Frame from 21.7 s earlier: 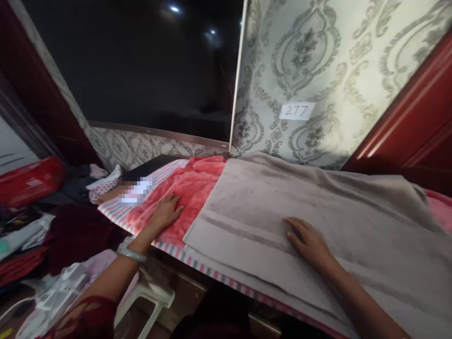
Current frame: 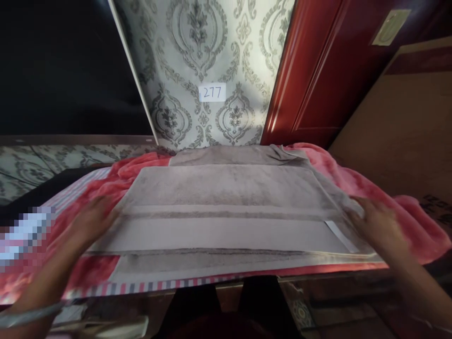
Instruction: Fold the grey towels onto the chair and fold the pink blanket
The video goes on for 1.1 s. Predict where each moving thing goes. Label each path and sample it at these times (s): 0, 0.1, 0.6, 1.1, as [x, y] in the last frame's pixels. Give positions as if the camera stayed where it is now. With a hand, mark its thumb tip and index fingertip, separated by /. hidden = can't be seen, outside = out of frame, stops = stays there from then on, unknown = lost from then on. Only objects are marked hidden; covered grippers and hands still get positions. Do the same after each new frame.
left hand: [124, 208]/[123, 198] [159, 196]/[157, 182] [207, 200]/[204, 186] [171, 179]/[167, 172]

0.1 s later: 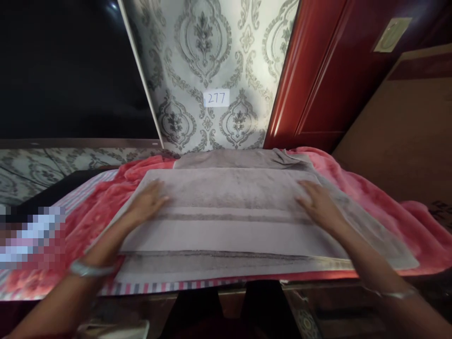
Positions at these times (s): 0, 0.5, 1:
left hand: [163, 198]/[161, 184] [209, 203]/[206, 189] [174, 181]/[171, 175]
right hand: [298, 196]/[297, 184] [235, 207]/[234, 192] [274, 185]/[275, 177]

